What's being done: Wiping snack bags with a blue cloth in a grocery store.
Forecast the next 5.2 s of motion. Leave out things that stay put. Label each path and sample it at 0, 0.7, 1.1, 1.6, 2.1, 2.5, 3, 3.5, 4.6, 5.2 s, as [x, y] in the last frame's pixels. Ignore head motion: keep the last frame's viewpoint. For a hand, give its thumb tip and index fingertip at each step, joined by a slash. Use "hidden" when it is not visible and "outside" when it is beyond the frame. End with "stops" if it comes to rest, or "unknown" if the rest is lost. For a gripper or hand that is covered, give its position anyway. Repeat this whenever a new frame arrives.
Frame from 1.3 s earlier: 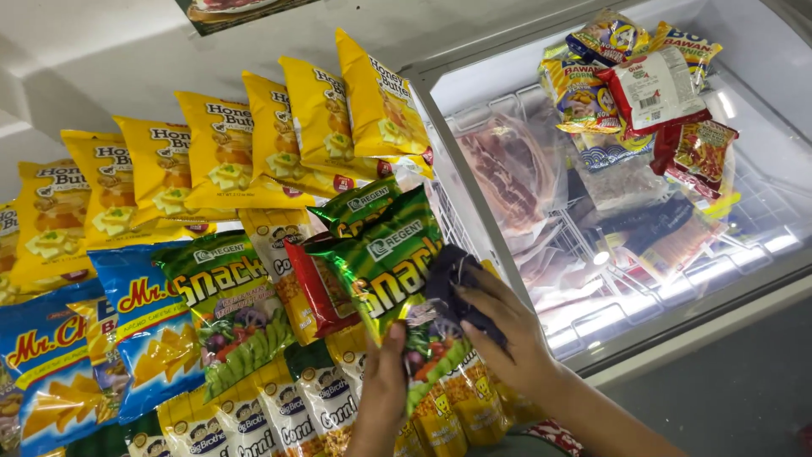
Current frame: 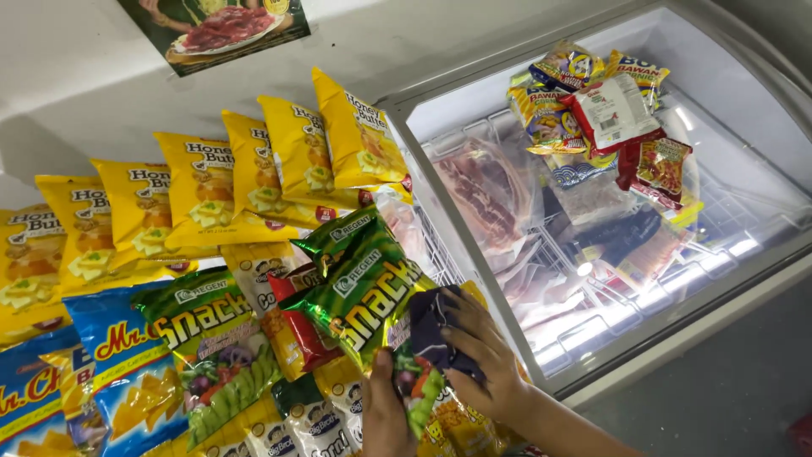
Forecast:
green Regent Snacku bag: [384, 324] [422, 372] [437, 382] [441, 382] [430, 366] [427, 356] [427, 360] [425, 358] [420, 361] [430, 361]
dark blue cloth: [441, 333] [409, 391] [424, 371] [457, 304] [490, 331] [423, 391] [413, 405] [428, 380] [431, 389] [443, 319]
left hand: [401, 374]/[389, 356] [397, 413]/[393, 375] [405, 411]/[411, 394] [409, 402]/[410, 381] [413, 394]/[396, 360] [406, 388]/[387, 354] [408, 398]/[406, 368] [392, 397]/[397, 374] [418, 434]/[413, 376] [450, 429]/[414, 350]
right hand: [437, 380]/[434, 347] [440, 423]/[417, 401] [452, 406]/[430, 383] [463, 346]/[452, 318] [506, 336]/[493, 304] [459, 418]/[437, 400] [447, 431]/[425, 409] [455, 410]/[442, 393] [456, 414]/[440, 399] [454, 369]/[447, 344]

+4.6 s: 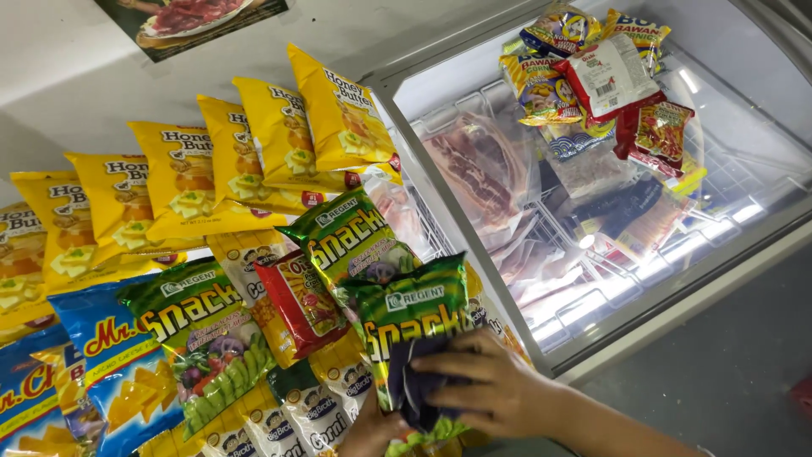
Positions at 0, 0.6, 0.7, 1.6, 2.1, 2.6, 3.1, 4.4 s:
green Regent Snacku bag: [416, 349] [425, 349] [423, 352] [410, 335] [384, 327] [417, 323] [400, 337] [442, 335]
dark blue cloth: [424, 378] [435, 307] [404, 404] [416, 352] [454, 366] [458, 288] [395, 384] [443, 373]
left hand: [416, 422]/[411, 364] [447, 416]/[409, 339] [447, 414]/[411, 341] [432, 410]/[414, 351] [408, 382]/[370, 342] [442, 391]/[411, 336] [446, 390]/[429, 333] [445, 356]/[418, 328]
right hand: [450, 402]/[433, 388] [447, 357]/[440, 332] [441, 428]/[422, 404] [451, 382]/[430, 362] [476, 390]/[466, 378] [466, 344]/[454, 314] [443, 428]/[414, 416] [465, 396]/[458, 379]

